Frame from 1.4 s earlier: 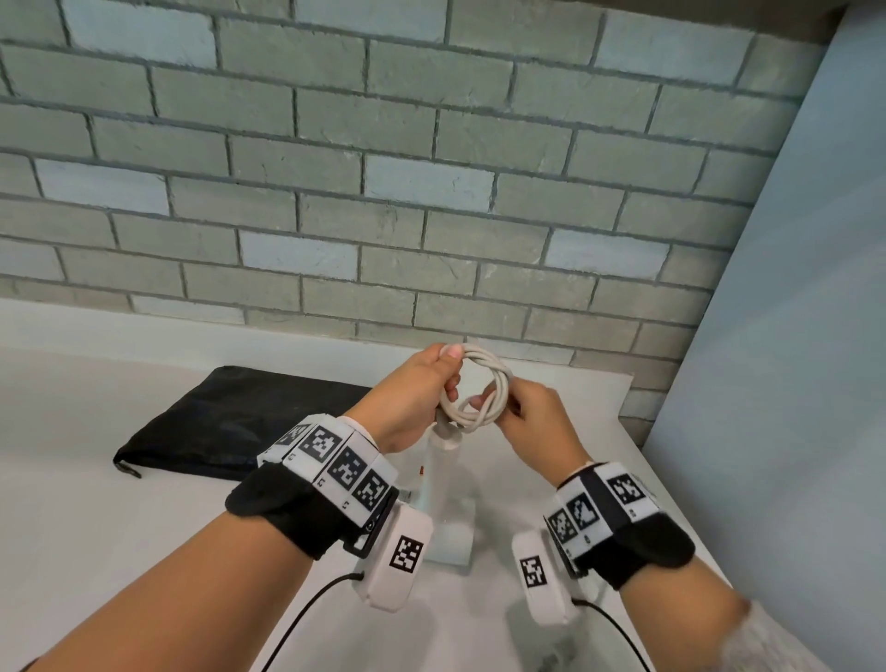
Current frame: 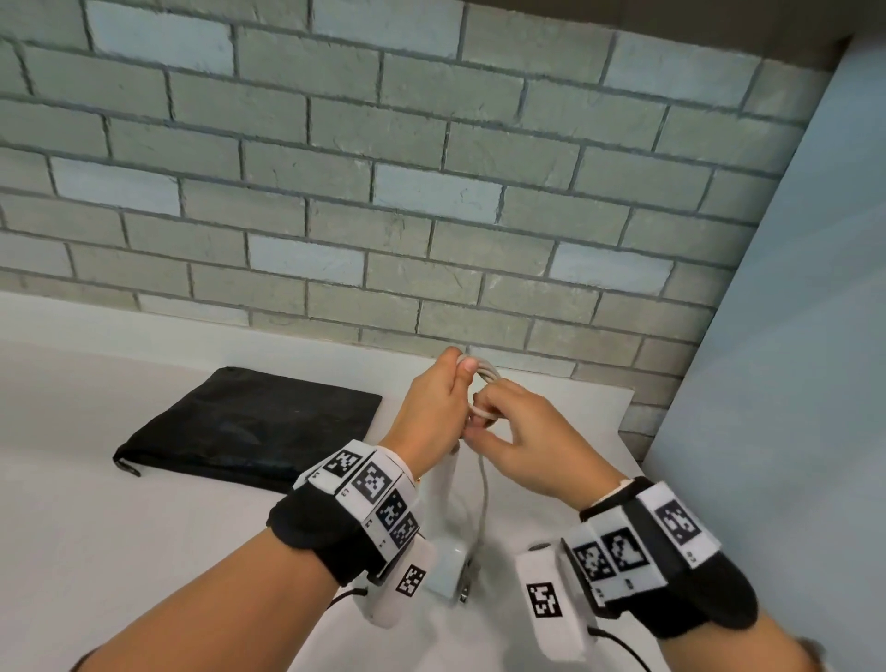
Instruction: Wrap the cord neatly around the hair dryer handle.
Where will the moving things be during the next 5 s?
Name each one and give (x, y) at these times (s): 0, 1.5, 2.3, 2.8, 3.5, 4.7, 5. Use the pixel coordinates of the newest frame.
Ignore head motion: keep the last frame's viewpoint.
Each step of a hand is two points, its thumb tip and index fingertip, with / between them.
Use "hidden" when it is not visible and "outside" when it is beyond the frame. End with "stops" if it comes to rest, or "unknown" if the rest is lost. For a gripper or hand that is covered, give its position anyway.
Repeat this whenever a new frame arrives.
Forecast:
white hair dryer with cord: (440, 506) (421, 523) (423, 532) (420, 531) (420, 528) (418, 521) (417, 520)
left hand: (474, 352)/(469, 380) (477, 369)/(461, 384) (478, 366)/(465, 383) (473, 361)/(458, 377) (457, 345)/(451, 361) (448, 340)/(453, 359) (454, 344)/(453, 369)
right hand: (464, 421)/(472, 431) (583, 347)/(562, 331) (472, 397)/(462, 377) (492, 413)/(496, 389) (549, 401)/(533, 413) (573, 417)/(547, 403) (503, 407)/(490, 400)

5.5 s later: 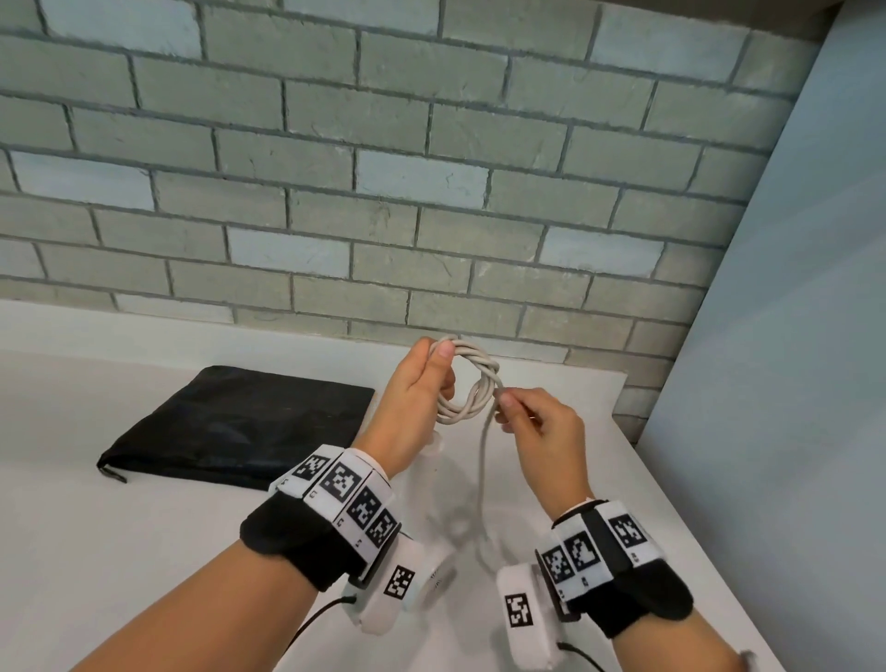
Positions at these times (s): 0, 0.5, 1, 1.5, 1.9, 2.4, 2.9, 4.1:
white hair dryer with cord: (422, 543) (427, 547) (428, 548) (435, 547) (429, 550) (422, 527) (437, 538) (449, 540)
left hand: (447, 339)/(449, 373) (457, 345)/(463, 366) (465, 350)/(466, 366) (475, 354)/(472, 369) (457, 343)/(453, 358) (447, 336)/(449, 353) (459, 344)/(465, 372) (483, 350)/(487, 384)
right hand: (506, 395)/(491, 393) (468, 387)/(470, 371) (469, 375)/(455, 356) (487, 412)/(479, 371) (497, 396)/(478, 400) (545, 388)/(503, 380) (456, 458)/(460, 506) (498, 389)/(491, 380)

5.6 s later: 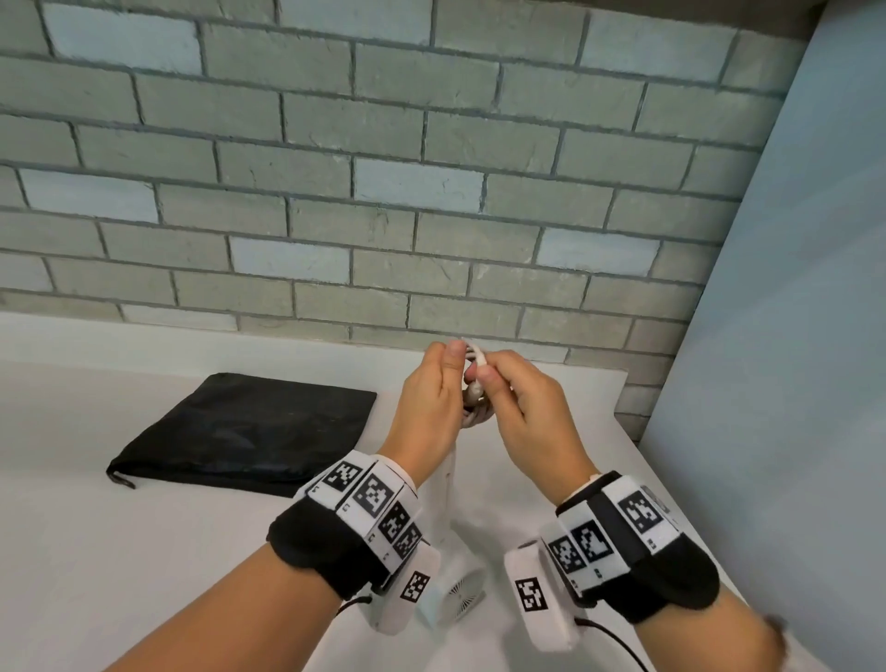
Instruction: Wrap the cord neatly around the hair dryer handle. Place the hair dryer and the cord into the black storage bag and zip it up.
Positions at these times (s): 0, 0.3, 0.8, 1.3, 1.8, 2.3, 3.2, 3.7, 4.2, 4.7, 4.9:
white hair dryer with cord: (442, 533) (434, 557) (426, 549) (414, 534) (416, 534) (417, 530) (404, 514) (438, 526) (444, 554) (418, 552) (418, 552)
black zippered storage bag: (246, 432) (246, 432) (246, 432) (246, 432) (246, 432) (246, 432) (246, 432) (246, 432) (246, 432) (234, 442) (238, 458)
left hand: (454, 335)/(473, 361) (474, 348)/(462, 372) (483, 359)/(467, 381) (483, 396)/(472, 404) (466, 365)/(463, 387) (455, 355)/(443, 382) (417, 349)/(419, 378) (362, 482)/(374, 502) (368, 537)/(338, 547) (240, 496)/(242, 481) (262, 472)/(265, 476)
right hand: (479, 365)/(462, 378) (505, 344)/(482, 358) (509, 316)/(502, 353) (512, 341)/(508, 348) (483, 355)/(465, 363) (462, 408)/(459, 376) (388, 524)/(393, 475) (468, 551)/(434, 515) (471, 549)/(431, 530) (379, 508)/(367, 485) (353, 480)/(347, 463)

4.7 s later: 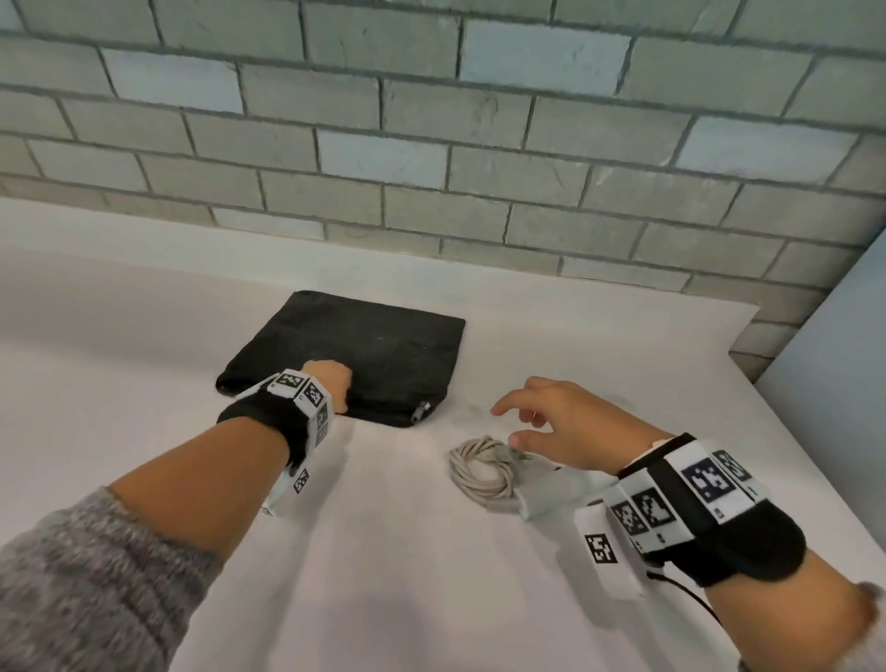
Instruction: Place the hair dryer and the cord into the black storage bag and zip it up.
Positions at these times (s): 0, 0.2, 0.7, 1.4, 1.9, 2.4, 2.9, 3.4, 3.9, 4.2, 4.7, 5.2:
white hair dryer with cord: (547, 485) (547, 485) (547, 485) (547, 485) (584, 456) (604, 459) (453, 488) (403, 433) hidden hidden hidden hidden
black zippered storage bag: (353, 355) (364, 371) (358, 422) (417, 412) (436, 411) (443, 415) (485, 424) (465, 415) (471, 430) (468, 454) (476, 435) (475, 437)
left hand: (345, 405)/(344, 391) (367, 385)/(368, 388) (339, 406)/(362, 413) (313, 387)/(307, 346) (353, 443)/(373, 407) (366, 428)/(359, 356) (407, 466)/(419, 386) (349, 442)/(374, 378) (376, 510)/(406, 437) (389, 553)/(415, 516) (380, 461)/(359, 463) (604, 503)/(564, 504)
right hand: (502, 433)/(485, 408) (472, 403)/(461, 384) (475, 371)/(472, 376) (551, 505)/(497, 445) (532, 508)/(491, 466) (578, 512)/(539, 496) (449, 543)/(401, 518) (417, 464)/(389, 421) (407, 442)/(397, 440) (525, 475)/(518, 479) (579, 474)/(583, 488) (574, 481)/(599, 490)

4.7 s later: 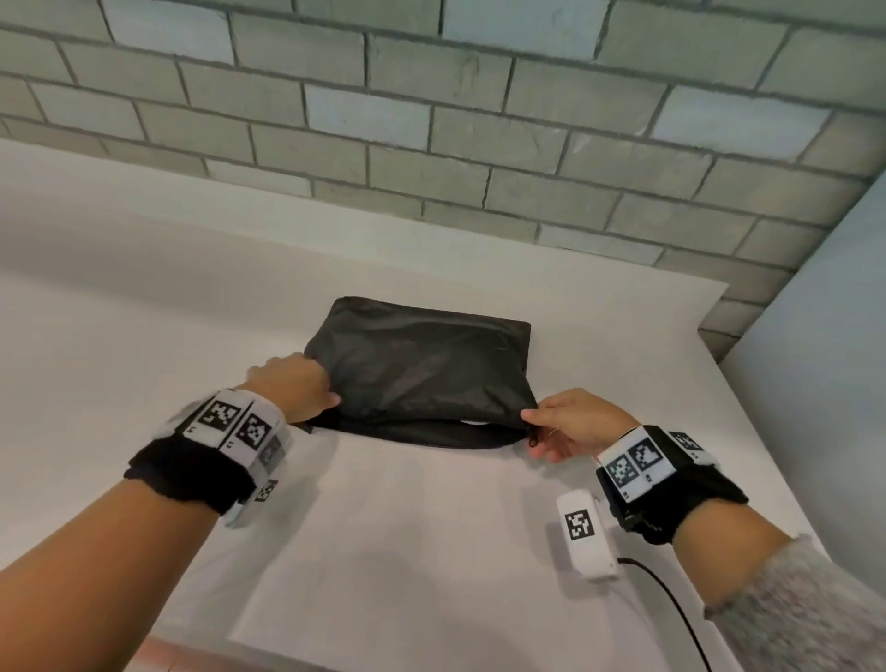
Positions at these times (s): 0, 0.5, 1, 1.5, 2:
left hand: (337, 394)/(320, 396) (535, 439)/(501, 440) (508, 433)/(496, 444) (304, 397)/(282, 418) (358, 365)/(327, 365)
right hand: (518, 416)/(522, 430) (512, 421)/(531, 428) (522, 418)/(528, 422) (541, 423)/(541, 426) (534, 425)/(543, 403)

